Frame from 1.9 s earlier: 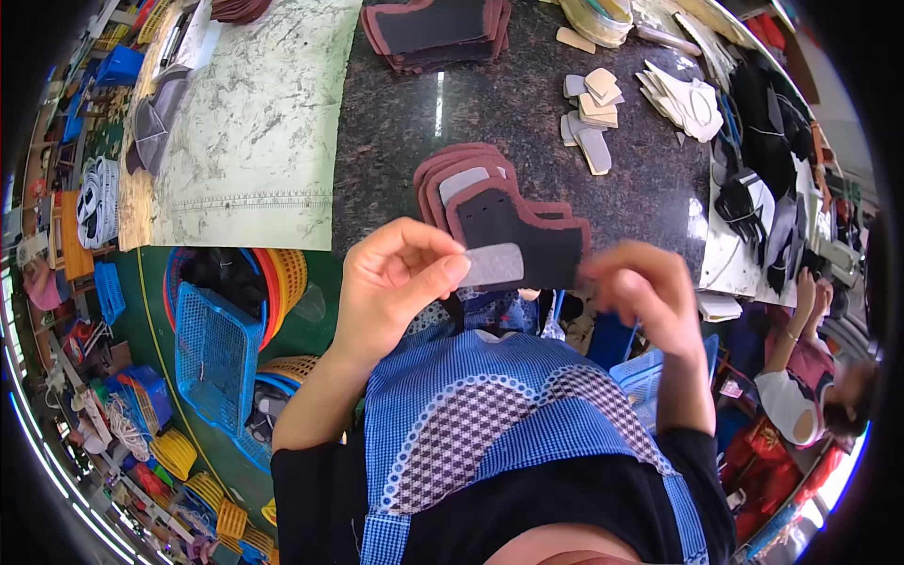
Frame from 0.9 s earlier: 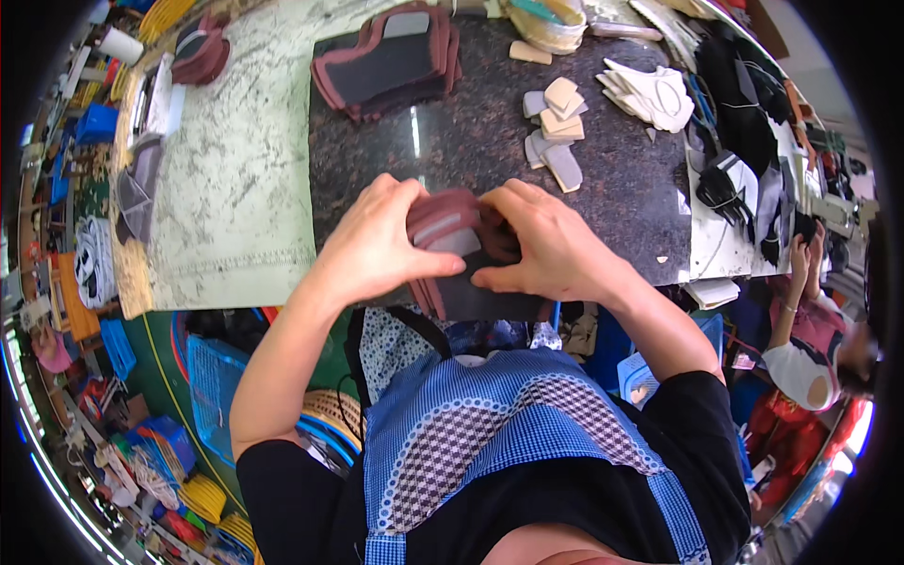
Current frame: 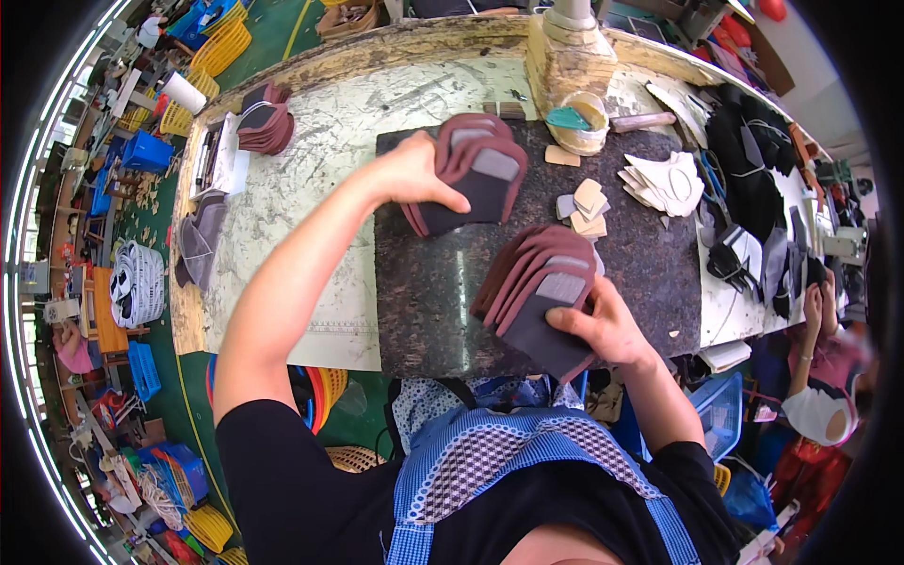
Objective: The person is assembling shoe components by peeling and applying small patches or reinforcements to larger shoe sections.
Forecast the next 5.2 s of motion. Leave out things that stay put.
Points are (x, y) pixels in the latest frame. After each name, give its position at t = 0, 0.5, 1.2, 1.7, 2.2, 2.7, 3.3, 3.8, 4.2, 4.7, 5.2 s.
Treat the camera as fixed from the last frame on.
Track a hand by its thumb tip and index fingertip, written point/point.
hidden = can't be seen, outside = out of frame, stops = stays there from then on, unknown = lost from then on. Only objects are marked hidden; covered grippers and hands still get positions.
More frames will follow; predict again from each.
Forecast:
gray adhesive patch: (561, 287) (554, 269) hidden hidden hidden hidden hidden hidden hidden hidden hidden
stack of patched shoe panels: (540, 299) (529, 286) (482, 241) (491, 265) (472, 214) (332, 407) (319, 449) (279, 461) (270, 438) stops
stack of patched shoe panels: (470, 174) (470, 177) (470, 253) (487, 269) (472, 214) (333, 405) (319, 447) (279, 461) (270, 438) stops
stack of black and maroon shoe panels: (264, 117) (264, 117) (264, 117) (264, 117) (264, 117) (264, 117) (264, 117) (264, 117) (264, 117) (264, 117) (253, 154)
fanned stack of black and maroon shoe panels: (264, 124) (264, 124) (264, 124) (264, 124) (264, 124) (264, 124) (264, 124) (264, 124) (264, 124) (264, 124) (252, 162)
white elastic band: (679, 184) (679, 184) (679, 184) (684, 185) (689, 187) (499, 348) (311, 461) hidden hidden hidden hidden
white elastic band: hidden hidden hidden hidden hidden hidden hidden hidden hidden (230, 127) (222, 151)
left hand: (452, 203)/(455, 162) (473, 206)/(457, 152) (471, 298)/(488, 211) (442, 289)/(463, 184) (453, 260)/(427, 179) (353, 446)/(320, 375) (322, 462)/(306, 439) (277, 462)/(278, 451) (298, 418)/(298, 418) (234, 331)/(223, 322) (231, 216)/(255, 199)
right hand: (550, 319)/(540, 272) (542, 296)/(534, 255) (489, 289)/(494, 253) (515, 238)/(483, 214) (684, 184)/(686, 189) (354, 300)/(321, 273) (343, 449)/(322, 445) (286, 349)/(269, 350) (291, 343)/(273, 346) (250, 188)/(232, 147) (290, 178)/(254, 136)

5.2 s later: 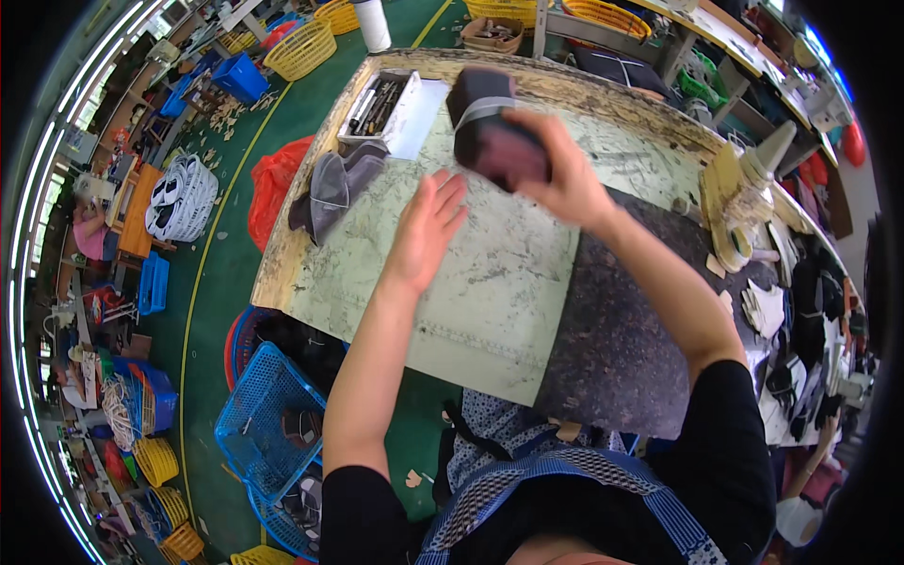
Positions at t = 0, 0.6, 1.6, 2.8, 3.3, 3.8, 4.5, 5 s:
stack of black and maroon shoe panels: (492, 130) (626, 324) (654, 381) (611, 329) (666, 281) stops
fanned stack of black and maroon shoe panels: (492, 138) (614, 341) (647, 384) (610, 273) (547, 155) (513, 192) stops
white elastic band: (483, 107) (639, 324) (792, 295) hidden hidden hidden hidden hidden
black shoe panel with maroon edge: hidden hidden hidden hidden hidden hidden (692, 292) (670, 393)
gray adhesive patch: hidden hidden hidden hidden hidden hidden (709, 355) (697, 410)
left hand: (426, 180)/(449, 175) (626, 332)/(612, 304) (649, 390)/(645, 346) (569, 278)/(592, 277) (539, 208)/(527, 163) (612, 282)/(636, 256) (667, 310)/(673, 303) (688, 399)/(688, 396)
right hand: (519, 178)/(513, 114) (652, 323)/(654, 312) (791, 289)/(784, 288) (626, 332)/(638, 292) (672, 278)/(647, 257) (701, 264)/(702, 207) (706, 359)/(716, 359) (694, 410)/(691, 404)

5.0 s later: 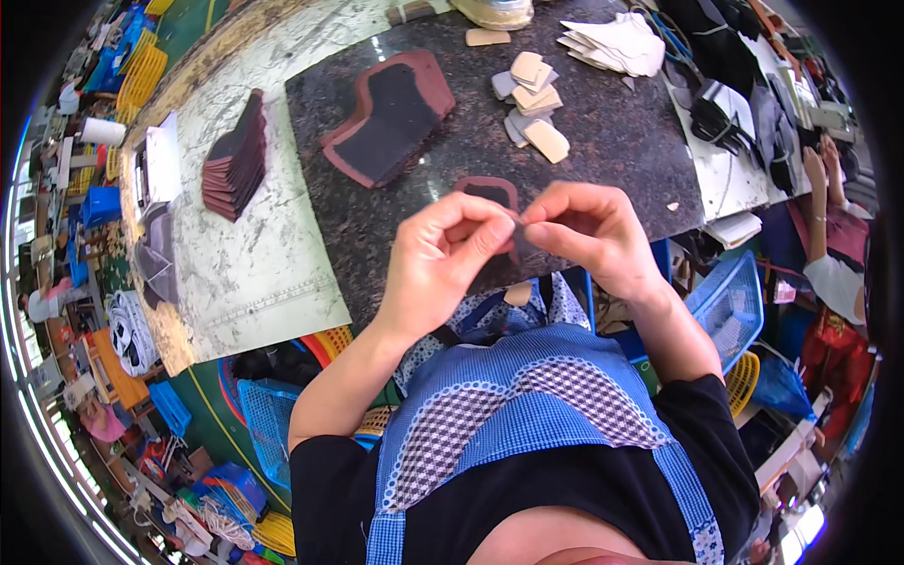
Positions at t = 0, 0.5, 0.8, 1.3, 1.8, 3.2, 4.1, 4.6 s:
gray adhesive patch: (518, 237) (541, 348) (476, 268) (485, 198) stops
gray adhesive patch: (547, 140) (547, 140) (547, 140) (547, 140) (546, 139) (484, 242) (526, 299) (542, 349)
left hand: (504, 226)/(509, 220) (523, 356)/(536, 348) (453, 286)/(447, 268) (469, 200)/(448, 158) (409, 163)/(400, 126) (483, 233)/(481, 203) (508, 289)/(513, 280) (511, 351)/(535, 330)
right hand: (532, 233)/(527, 225) (544, 337)/(535, 340) (647, 301)/(650, 304) (505, 203)/(518, 222) (566, 149)/(577, 136) (505, 237)/(500, 237) (531, 295)/(518, 288) (528, 345)/(518, 354)

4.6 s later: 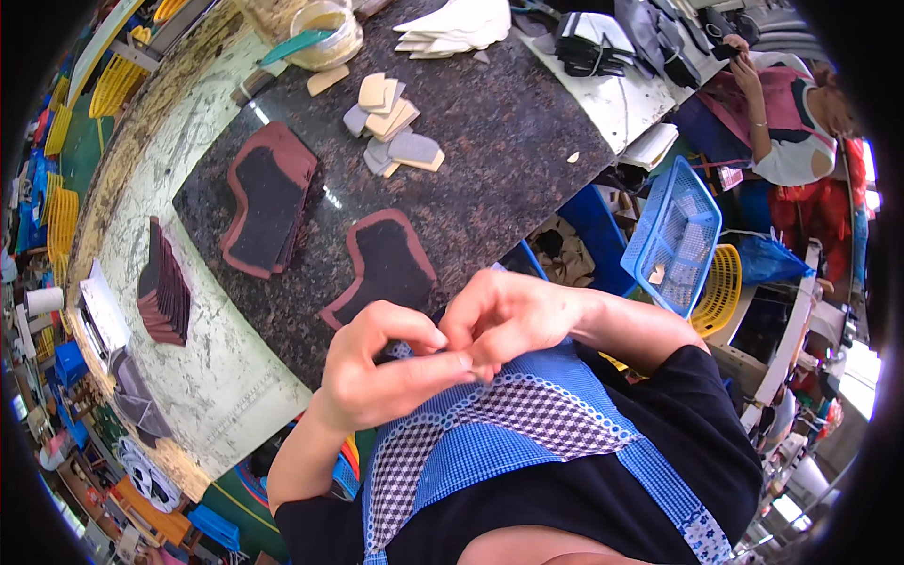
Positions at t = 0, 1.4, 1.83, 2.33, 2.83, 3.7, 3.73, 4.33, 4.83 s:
gray adhesive patch: (477, 370) (407, 221) (407, 221) (407, 221) (407, 221) hidden hidden hidden hidden
black shoe panel with maroon edge: hidden hidden (386, 255) (383, 273) (383, 273) (383, 273) (383, 273) (383, 273) hidden
gray adhesive patch: (412, 148) (411, 138) (462, 122) (417, 297) (417, 365) (394, 229) (401, 226) (401, 226) hidden
black shoe panel with maroon edge: hidden hidden hidden hidden hidden hidden hidden (268, 182) (382, 255)
gray adhesive patch: hidden hidden (421, 151) (421, 151) (421, 151) (421, 151) (421, 151) (427, 135) (419, 254)
left hand: (457, 377)/(464, 355) (292, 226)/(274, 207) (406, 308)/(399, 300) (407, 291)/(395, 264) (407, 372)/(391, 363) (371, 239)/(358, 228) (353, 234)/(337, 220) (279, 219)/(276, 213) (424, 276)/(392, 231)
right hand: (472, 364)/(467, 375) (420, 148)/(431, 127) (474, 115)/(464, 116) (427, 270)/(424, 274) (565, 223)/(557, 232) (418, 211)/(447, 214) (424, 194)/(447, 192) (439, 143)/(440, 134) (442, 249)/(421, 239)

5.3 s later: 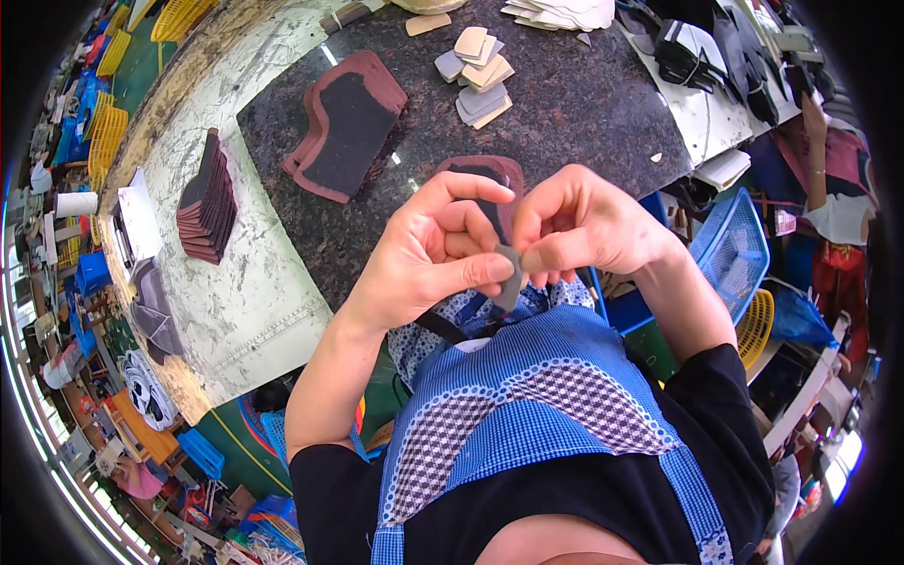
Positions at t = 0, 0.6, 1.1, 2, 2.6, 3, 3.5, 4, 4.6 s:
gray adhesive patch: (508, 277) (480, 246) (469, 178) (480, 175) hidden hidden hidden hidden hidden
black shoe panel with maroon edge: hidden hidden hidden (404, 132) (463, 225) stops
gray adhesive patch: hidden hidden hidden (513, 93) (492, 194) (532, 334) (571, 357) (572, 350) (497, 239)
left hand: (498, 260)/(499, 198) (446, 256)/(440, 241) (457, 186)/(431, 162) (390, 184)/(387, 167) (465, 190)/(466, 182) (519, 312)/(534, 246) (546, 348)/(581, 327) (536, 354)/(563, 344) (471, 236)/(469, 219)
right hand: (525, 253)/(522, 267) (617, 250)/(630, 263) (494, 181)/(506, 202) (524, 113)/(516, 100) (519, 191)/(511, 183) (542, 306)/(540, 311) (572, 335)/(571, 339) (573, 335)/(571, 335) (531, 241)/(529, 253)

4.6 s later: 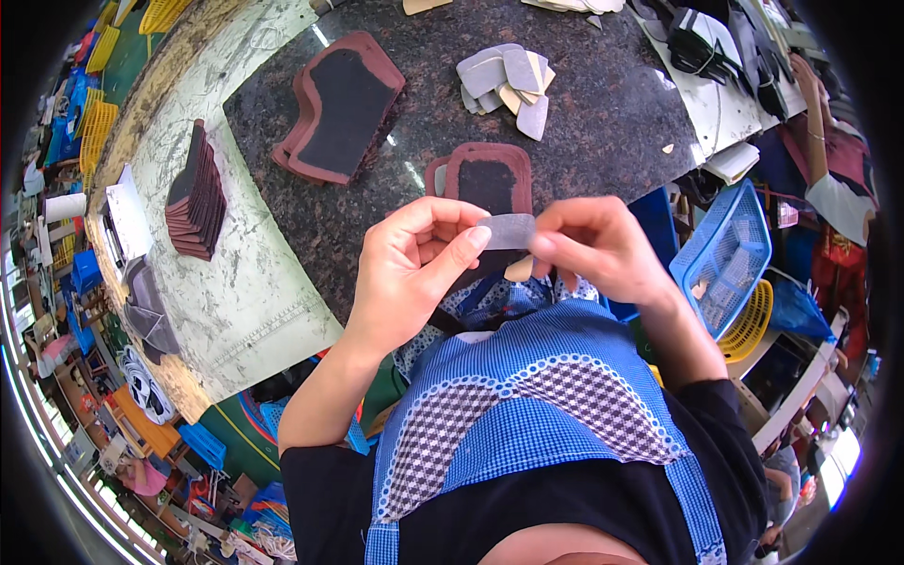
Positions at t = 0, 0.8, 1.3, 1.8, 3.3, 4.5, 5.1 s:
gray adhesive patch: (507, 232) (487, 187) hidden hidden hidden hidden hidden
gray adhesive patch: hidden hidden (532, 64) (489, 196) (548, 323) (487, 178) (487, 178)
gray adhesive patch: hidden hidden hidden hidden hidden (533, 66) (591, 51)
left hand: (480, 230)/(478, 211) (369, 143)/(346, 110) (504, 275)/(498, 254) (478, 191)/(464, 165) (525, 338)/(538, 334) (367, 149)/(341, 115) (423, 205)/(420, 198)
right hand: (544, 235)/(539, 246) (542, 94)/(545, 66) (551, 89)/(542, 71) (537, 172)/(527, 170) (591, 272)/(572, 274) (544, 90)/(555, 69) (589, 72)/(586, 59)

